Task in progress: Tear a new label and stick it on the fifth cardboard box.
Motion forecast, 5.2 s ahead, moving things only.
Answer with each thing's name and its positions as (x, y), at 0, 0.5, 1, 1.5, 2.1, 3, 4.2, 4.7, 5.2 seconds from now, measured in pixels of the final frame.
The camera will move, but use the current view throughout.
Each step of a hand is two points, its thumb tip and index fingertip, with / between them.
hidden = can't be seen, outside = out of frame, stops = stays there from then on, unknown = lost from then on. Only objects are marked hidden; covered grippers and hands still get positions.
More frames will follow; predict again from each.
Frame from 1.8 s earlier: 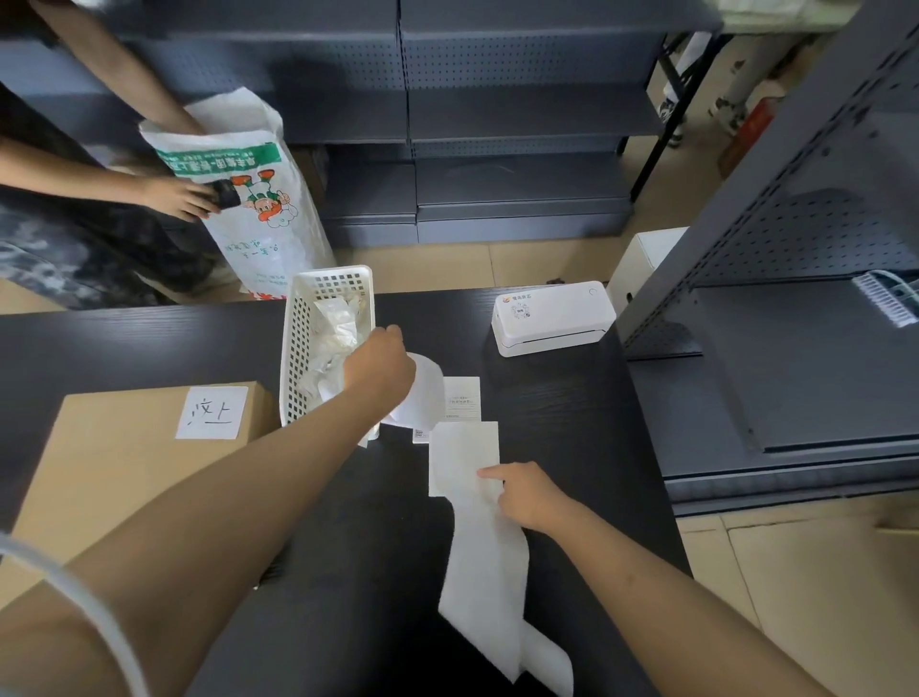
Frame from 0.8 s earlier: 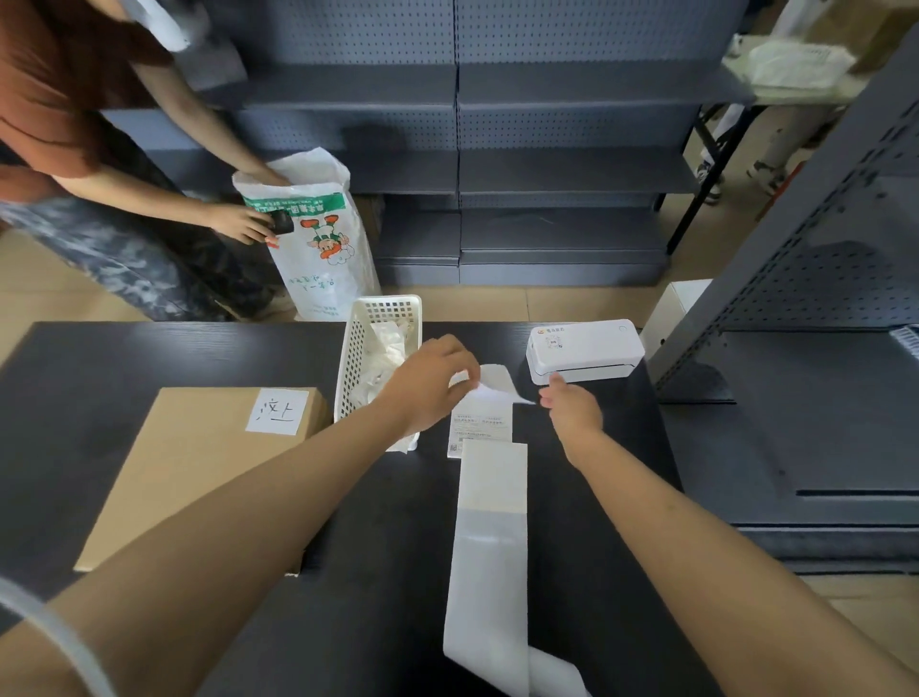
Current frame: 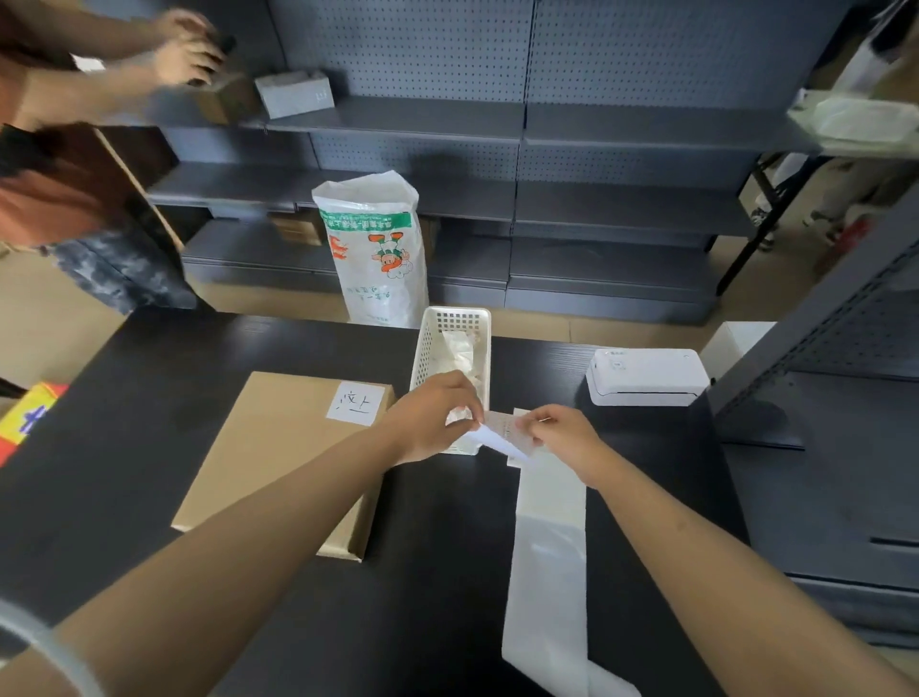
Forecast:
white printed shipping label: (503, 434) (365, 420) (286, 444) (296, 444) (291, 446) (293, 446) stops
left hand: (474, 422)/(483, 425) (279, 426)/(296, 416) (210, 434)/(227, 432) (223, 421)/(241, 417) (229, 417)/(250, 401) (266, 462)/(290, 429) (280, 452)/(276, 406) (281, 454)/(279, 407) (255, 451)/(241, 400)
right hand: (518, 421)/(519, 424) (373, 428)/(380, 437) (298, 442)/(303, 455) (305, 441)/(298, 459) (309, 444)/(300, 467) (307, 446)/(340, 435) (297, 462)/(315, 419) (290, 463)/(314, 419) (321, 454)/(351, 418)

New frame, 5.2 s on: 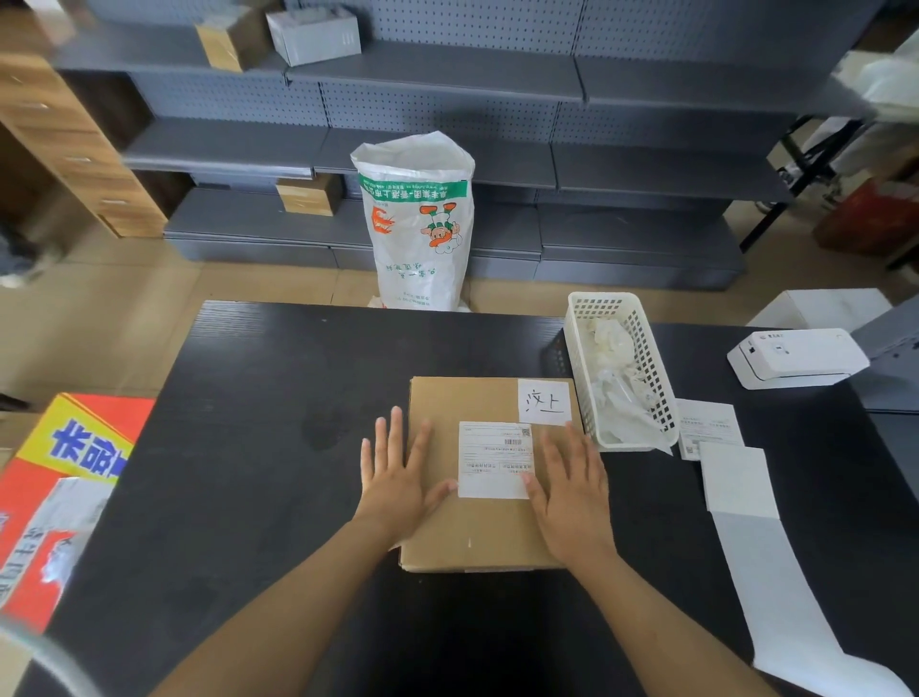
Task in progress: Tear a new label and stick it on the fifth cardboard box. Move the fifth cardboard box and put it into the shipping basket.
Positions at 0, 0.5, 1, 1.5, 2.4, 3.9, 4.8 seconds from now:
white printed shipping label: (495, 460) (478, 440) (468, 273) (678, 239) hidden outside hidden
flat cardboard box with handwritten note and red seal sticker: (491, 471) (477, 456) (465, 301) (645, 274) hidden outside outside
left hand: (452, 473)/(420, 415) (451, 475)/(393, 404) (419, 400)/(383, 238) (566, 384)/(567, 181) unknown
right hand: (530, 471)/(550, 427) (519, 459)/(553, 425) (490, 360)/(545, 267) (679, 423)/(777, 255) unknown

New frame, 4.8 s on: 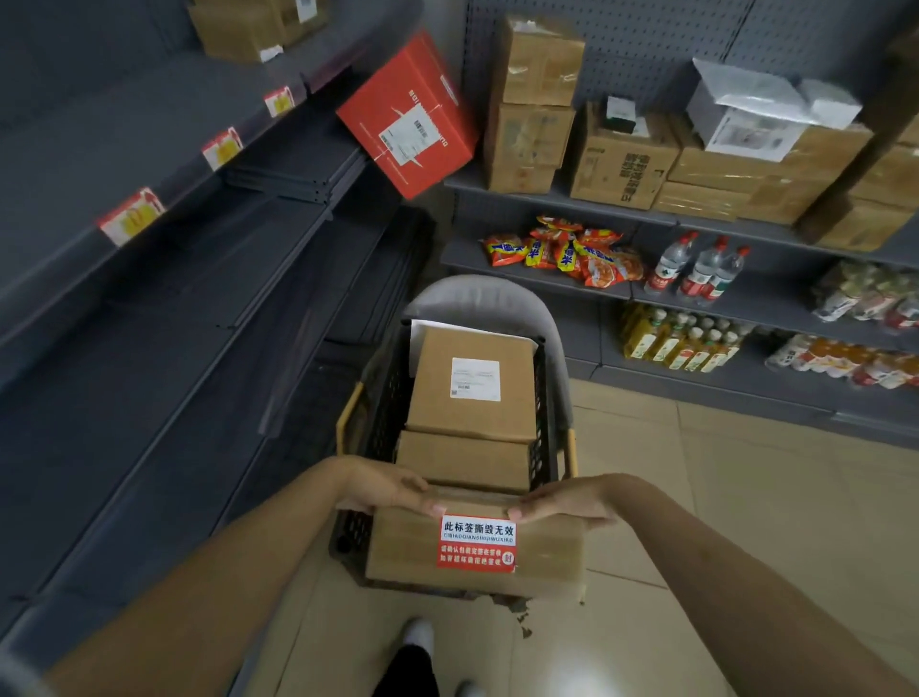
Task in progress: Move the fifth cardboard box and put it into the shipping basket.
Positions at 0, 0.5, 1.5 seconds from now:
flat cardboard box with handwritten note and red seal sticker: (477, 543) (456, 522) (458, 516)
left hand: (446, 515)/(431, 496) (438, 484)/(425, 502) (434, 483)/(393, 469)
right hand: (503, 520)/(510, 515) (475, 489)/(487, 500) (479, 494)/(536, 495)

